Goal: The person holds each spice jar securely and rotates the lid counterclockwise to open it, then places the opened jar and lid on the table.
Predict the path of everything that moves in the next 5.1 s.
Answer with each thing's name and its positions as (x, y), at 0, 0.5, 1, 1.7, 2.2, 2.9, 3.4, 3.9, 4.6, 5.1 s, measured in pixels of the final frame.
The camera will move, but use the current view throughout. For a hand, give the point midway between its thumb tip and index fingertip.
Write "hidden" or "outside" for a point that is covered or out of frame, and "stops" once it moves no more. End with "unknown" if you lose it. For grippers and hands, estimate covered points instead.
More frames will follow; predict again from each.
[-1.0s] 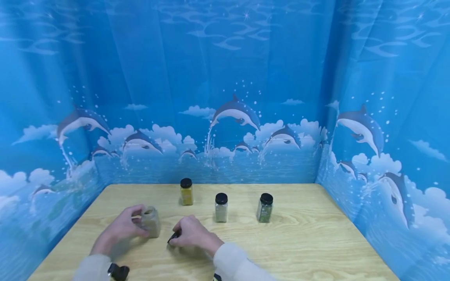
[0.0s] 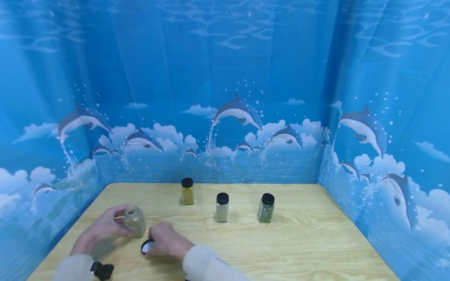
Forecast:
glass jar of yellow spice: (188, 194) (188, 194) (188, 194) (188, 194) (188, 194) (188, 194) (187, 194) (190, 200) (195, 213) (204, 223)
black jar lid with white liner: (187, 182) (187, 182) (187, 182) (187, 182) (187, 182) (187, 183) (186, 183) (189, 189) (194, 201) (202, 210)
left hand: (131, 222) (129, 222) (131, 220) (158, 184) (176, 187) (185, 195) (185, 197) (187, 202) (192, 217) (199, 227)
right hand: (146, 250) (144, 250) (146, 244) (181, 220) (199, 216) (206, 210) (209, 210) (210, 209) (212, 212) (213, 215)

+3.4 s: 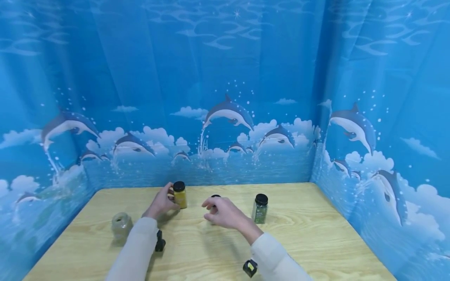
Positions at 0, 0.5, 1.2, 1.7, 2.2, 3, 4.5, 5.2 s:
glass jar of yellow spice: (180, 197) (183, 204) (188, 217) (197, 226) (203, 231) (207, 234) stops
black jar lid with white liner: (179, 186) (181, 192) (187, 204) (195, 213) (202, 218) (206, 220) stops
left hand: (177, 200) (180, 206) (184, 221) (192, 231) (200, 236) (203, 238) stops

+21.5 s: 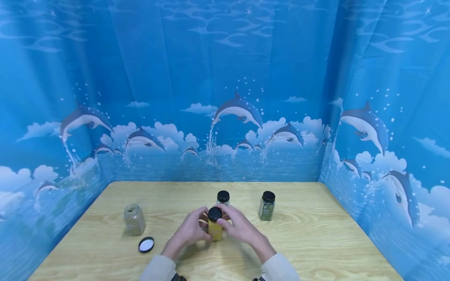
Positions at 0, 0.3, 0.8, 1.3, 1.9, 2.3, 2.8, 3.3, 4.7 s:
glass jar of yellow spice: (215, 228) (215, 228) (215, 228) (215, 227) (215, 228) (215, 229) (215, 228) (208, 224) (181, 213)
black jar lid with white liner: (214, 214) (215, 214) (214, 214) (215, 213) (215, 214) (215, 214) (215, 210) (222, 206) (193, 241)
left hand: (211, 232) (211, 231) (211, 232) (211, 231) (211, 231) (211, 231) (211, 232) (203, 230) (179, 216)
right hand: (215, 214) (215, 212) (213, 215) (214, 213) (215, 212) (213, 210) (210, 209) (215, 205) (189, 242)

